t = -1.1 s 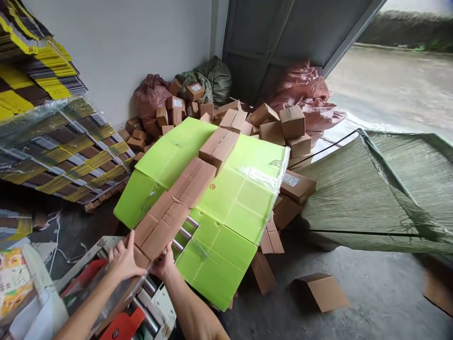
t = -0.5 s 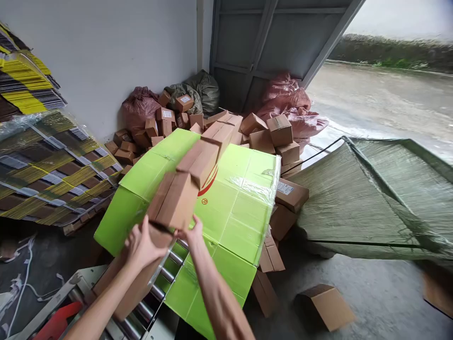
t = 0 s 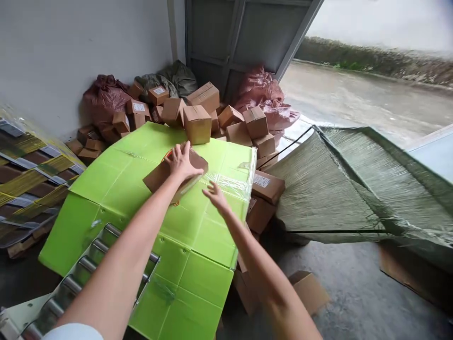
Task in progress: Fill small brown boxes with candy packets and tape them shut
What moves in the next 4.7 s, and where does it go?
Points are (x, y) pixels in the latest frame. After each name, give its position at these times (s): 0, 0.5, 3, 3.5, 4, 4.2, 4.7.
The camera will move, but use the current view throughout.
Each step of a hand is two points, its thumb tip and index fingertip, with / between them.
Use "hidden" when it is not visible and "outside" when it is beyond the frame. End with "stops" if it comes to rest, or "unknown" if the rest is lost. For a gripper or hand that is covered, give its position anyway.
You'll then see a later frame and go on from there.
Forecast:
small brown cardboard box: (174, 173) (187, 233) hidden hidden hidden hidden hidden
left hand: (202, 172)/(189, 142) (205, 262)/(219, 215) unknown
right hand: (202, 184)/(207, 175) (217, 262)/(197, 253) unknown

